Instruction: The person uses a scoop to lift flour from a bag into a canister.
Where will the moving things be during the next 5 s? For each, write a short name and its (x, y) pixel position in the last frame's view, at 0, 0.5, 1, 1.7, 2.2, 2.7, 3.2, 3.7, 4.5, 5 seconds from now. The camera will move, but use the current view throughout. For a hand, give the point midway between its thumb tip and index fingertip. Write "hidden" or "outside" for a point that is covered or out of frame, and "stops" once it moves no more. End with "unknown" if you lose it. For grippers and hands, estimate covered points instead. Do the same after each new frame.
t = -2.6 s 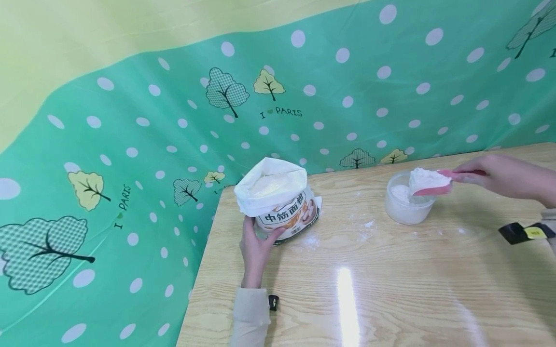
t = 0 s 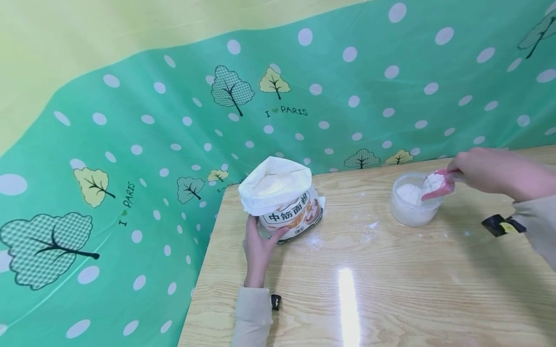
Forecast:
pink plastic scoop: hidden (439, 180) (440, 179) (443, 177) (441, 172) (438, 164) (418, 160) (398, 154) (353, 156) (336, 162)

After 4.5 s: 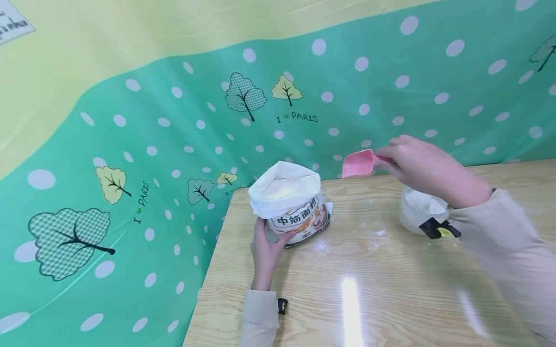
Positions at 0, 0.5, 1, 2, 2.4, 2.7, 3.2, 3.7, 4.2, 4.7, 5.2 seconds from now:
pink plastic scoop: (363, 163) (346, 168) (333, 173) (318, 180) (314, 181) (310, 184) (306, 190) (298, 190) (291, 191) (286, 193) (286, 190)
right hand: (374, 166) (356, 170) (343, 174) (329, 178) (323, 178) (316, 177) (306, 182) (296, 186) (293, 193) (287, 196) (289, 190)

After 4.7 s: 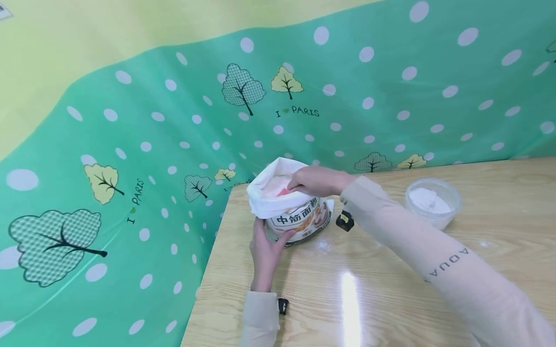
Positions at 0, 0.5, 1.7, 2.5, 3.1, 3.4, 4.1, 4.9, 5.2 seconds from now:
pink plastic scoop: (286, 191) (286, 188) (294, 183) (300, 179) (307, 174) (312, 171) (328, 167) (347, 168) (353, 168)
right hand: (287, 194) (289, 188) (300, 179) (309, 174) (316, 169) (323, 166) (341, 164) (361, 167) (368, 168)

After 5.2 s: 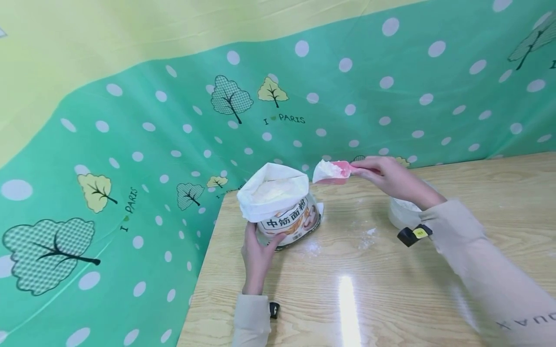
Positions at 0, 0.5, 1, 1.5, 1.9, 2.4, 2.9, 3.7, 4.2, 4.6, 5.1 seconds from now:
pink plastic scoop: (338, 172) (344, 173) (358, 173) (373, 174) (385, 175) (398, 178) (412, 183) (429, 190) (436, 193) stops
right hand: (352, 171) (358, 173) (373, 174) (389, 175) (402, 177) (413, 182) (429, 185) (449, 191) (457, 194) stops

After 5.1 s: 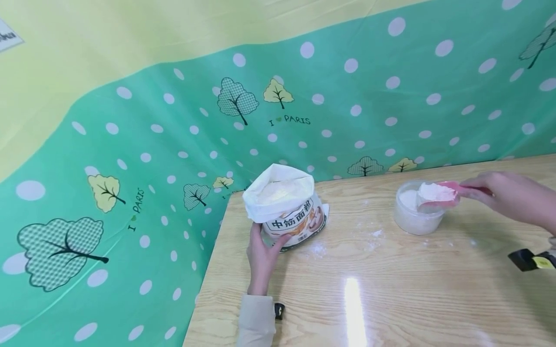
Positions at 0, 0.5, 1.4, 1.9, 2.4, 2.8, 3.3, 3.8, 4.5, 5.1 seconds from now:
pink plastic scoop: (446, 195) (446, 193) (445, 190) (443, 186) (445, 185) (444, 184) (439, 178) (409, 181) (364, 181) (337, 182)
right hand: (464, 194) (463, 192) (459, 186) (457, 187) (460, 188) (460, 185) (454, 178) (423, 180) (374, 182) (344, 182)

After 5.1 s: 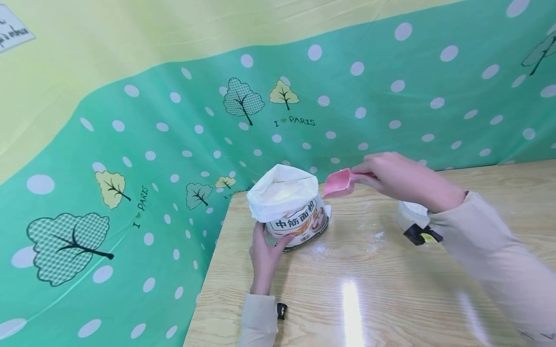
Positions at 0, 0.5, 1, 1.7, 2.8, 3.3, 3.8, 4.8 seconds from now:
pink plastic scoop: (342, 182) (326, 178) (313, 179) (309, 184) (299, 197) (292, 199) (286, 201) (283, 193)
right hand: (349, 182) (333, 177) (320, 179) (315, 181) (295, 187) (284, 200) (283, 206) (286, 194)

